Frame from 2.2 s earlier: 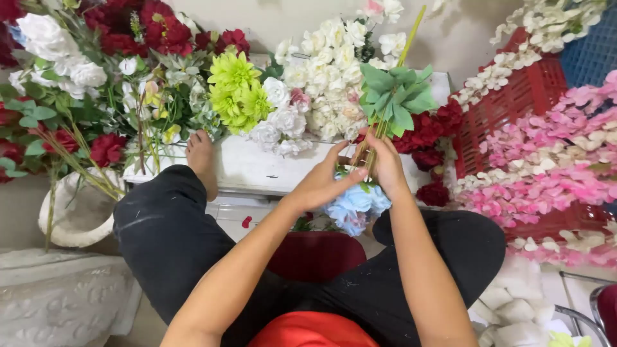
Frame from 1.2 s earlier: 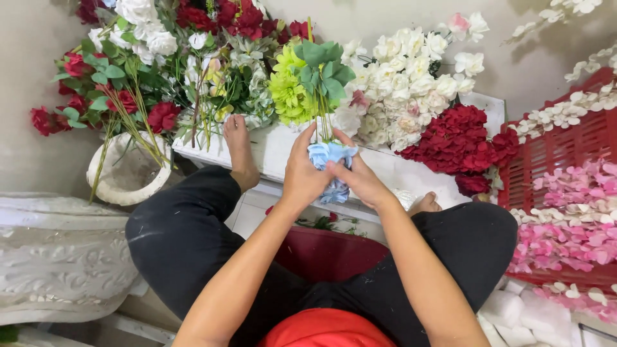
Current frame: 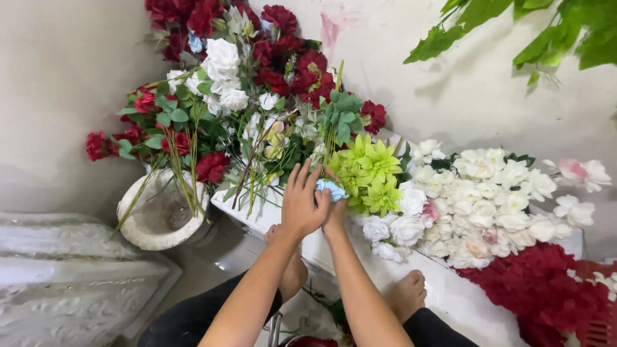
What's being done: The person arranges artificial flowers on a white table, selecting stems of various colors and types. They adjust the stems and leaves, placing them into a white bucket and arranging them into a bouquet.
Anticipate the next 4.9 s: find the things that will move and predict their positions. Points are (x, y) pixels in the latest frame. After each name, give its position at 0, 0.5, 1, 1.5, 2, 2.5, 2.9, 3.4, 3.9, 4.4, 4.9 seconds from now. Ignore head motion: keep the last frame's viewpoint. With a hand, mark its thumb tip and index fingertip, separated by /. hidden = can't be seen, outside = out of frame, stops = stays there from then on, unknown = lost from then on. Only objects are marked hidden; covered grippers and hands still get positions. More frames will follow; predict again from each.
light blue flower bunch with green leaves: (332, 183) (354, 186) (348, 193) (323, 182) (285, 167) (308, 192) (309, 178) (309, 178) (312, 181) (320, 195) (339, 189)
lime green flower bunch: (369, 173) (369, 173) (369, 173) (367, 172) (315, 139) (340, 149) (341, 162) (358, 173) (359, 179) (360, 188) (367, 187)
left hand: (327, 189)/(320, 167) (339, 165)/(342, 150) (331, 166)/(325, 160) (315, 188)/(315, 169) (275, 170)/(273, 151) (325, 155)/(316, 131) (365, 176)/(354, 163) (373, 182)/(364, 166) (322, 192)/(309, 178) (316, 199)/(317, 190) (342, 199)/(338, 185)
right hand: (312, 183)/(330, 167) (345, 189)/(354, 184) (343, 194)/(354, 196) (316, 188)/(330, 177) (288, 173)/(293, 153) (310, 187)/(321, 174) (350, 183)/(371, 175) (352, 199)/(388, 192) (335, 178)/(342, 165) (356, 178)/(360, 174) (359, 186)/(362, 174)

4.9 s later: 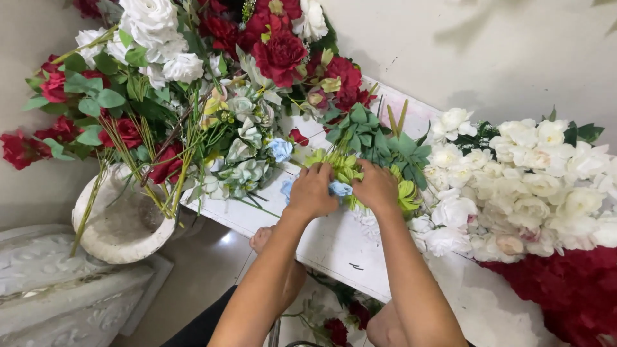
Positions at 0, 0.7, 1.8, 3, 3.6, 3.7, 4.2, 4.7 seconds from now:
light blue flower bunch with green leaves: (330, 185) (326, 174) (314, 193) stops
lime green flower bunch: (366, 178) (379, 187) stops
long stem with large red peonies: (301, 69) (301, 69) (299, 70) outside hidden hidden outside outside
left hand: (334, 199)/(329, 182) (336, 188)/(324, 168) (314, 133)/(305, 106) (246, 52)/(202, 9) (530, 218)/(524, 203) (527, 302)/(511, 280) outside (391, 226)/(396, 217)
right hand: (356, 180)/(359, 162) (317, 149)/(324, 160) (315, 108)/(310, 97) outside unknown

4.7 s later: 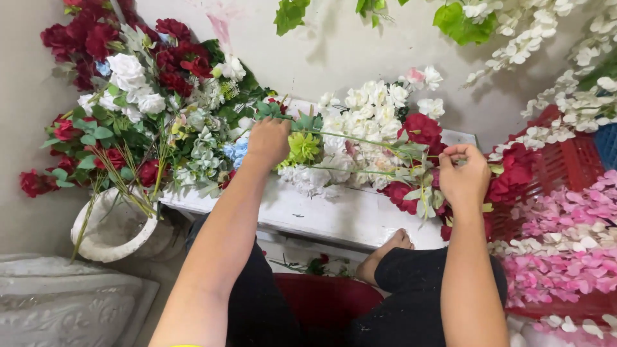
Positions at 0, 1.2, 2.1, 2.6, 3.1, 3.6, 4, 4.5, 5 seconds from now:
long stem with large red peonies: (424, 154) (425, 164) (371, 168) (354, 189) (365, 208) (346, 224) (353, 231) (356, 238) (359, 239)
thin stem with small red blooms: (390, 183) (377, 198) stops
left hand: (282, 139)/(284, 134) (288, 125)/(285, 95) (295, 87)/(300, 87) (348, 103)/(357, 103) (389, 154)/(405, 165) (391, 163)/(398, 181) (391, 162)/(400, 181) (385, 160)/(397, 177) (388, 162)/(402, 174)
right hand: (442, 158)/(444, 157) (398, 152)/(393, 148) (375, 174)/(369, 171) (364, 159)/(356, 145) (399, 147)/(387, 144) (403, 149)/(390, 147) (401, 152)/(389, 152) (392, 144)/(384, 144) (391, 139)/(383, 138)

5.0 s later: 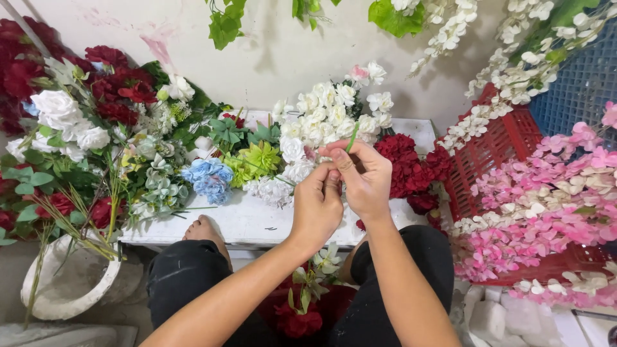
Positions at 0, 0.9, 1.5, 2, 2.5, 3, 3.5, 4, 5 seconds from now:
long stem with large red peonies: (316, 255) (305, 252) (307, 220) (310, 205) (333, 179) (324, 175) (322, 175) (317, 160) (312, 155)
left hand: (335, 170)/(350, 181) (331, 164)/(348, 167) (281, 125)/(297, 117) (287, 127)/(296, 121) (330, 169)/(328, 173) (318, 160)/(321, 162) (322, 160)/(322, 150) (312, 151)/(312, 140) (301, 142)/(303, 146)
right hand: (331, 148)/(325, 148) (341, 147)/(332, 150) (296, 206)/(297, 219) (303, 207)/(299, 204) (343, 152)/(342, 142) (334, 171)/(334, 149) (343, 156)/(344, 150) (319, 184)/(319, 180) (323, 171)/(314, 168)

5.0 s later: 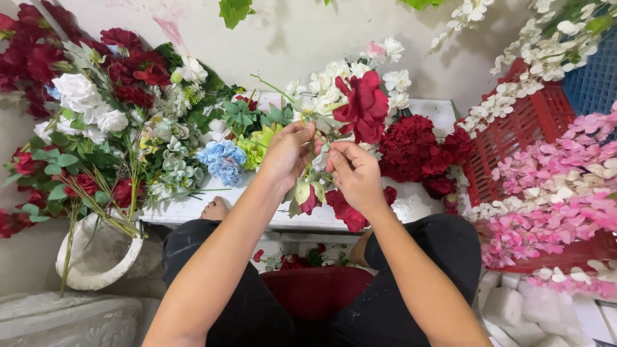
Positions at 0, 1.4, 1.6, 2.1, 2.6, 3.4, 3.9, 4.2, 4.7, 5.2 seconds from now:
long stem with large red peonies: (323, 135) (314, 126) (308, 123) (305, 119) (308, 116) (316, 139) (323, 146) (320, 144) (319, 147) (313, 139)
left hand: (311, 123)/(315, 126) (316, 122)/(308, 109) (303, 114)/(294, 97) (318, 127)/(288, 100) (327, 134)/(291, 97) (310, 118)/(301, 100) (334, 132)/(316, 106) (326, 134)/(322, 122) (327, 140)/(324, 129) (320, 127)/(315, 118)
right hand: (334, 152)/(325, 149) (323, 161)/(318, 145) (330, 166)/(325, 147) (331, 157)/(331, 143) (336, 153)/(332, 161) (346, 145)/(337, 143) (342, 155)/(334, 152) (338, 155)/(333, 158) (338, 154)/(333, 162) (344, 149)/(338, 146)

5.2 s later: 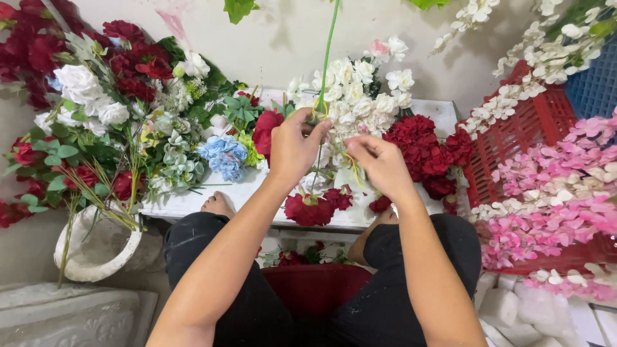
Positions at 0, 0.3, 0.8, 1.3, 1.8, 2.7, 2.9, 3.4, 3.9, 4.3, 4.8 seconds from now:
long stem with large red peonies: (319, 135) (320, 134) (320, 135) (323, 154) (320, 164) (396, 182) (453, 183) (494, 196) (474, 191) (472, 188) (465, 173)
left hand: (327, 122)/(322, 114) (329, 122)/(324, 115) (322, 127)/(309, 124) (335, 126)/(331, 129) (316, 121)/(323, 124) (405, 154)/(394, 152) (440, 181)/(432, 167) (499, 201)/(487, 190) (468, 198)/(464, 194) (460, 178)/(456, 168) (448, 187)/(442, 173)
right hand: (351, 145)/(344, 142) (342, 156)/(337, 150) (345, 156)/(339, 151) (313, 160)/(323, 136) (313, 173)/(314, 190) (391, 192)/(389, 183) (440, 183)/(437, 185) (494, 203)/(492, 207) (481, 191)/(483, 185) (476, 198)/(486, 190) (446, 192)/(462, 172)

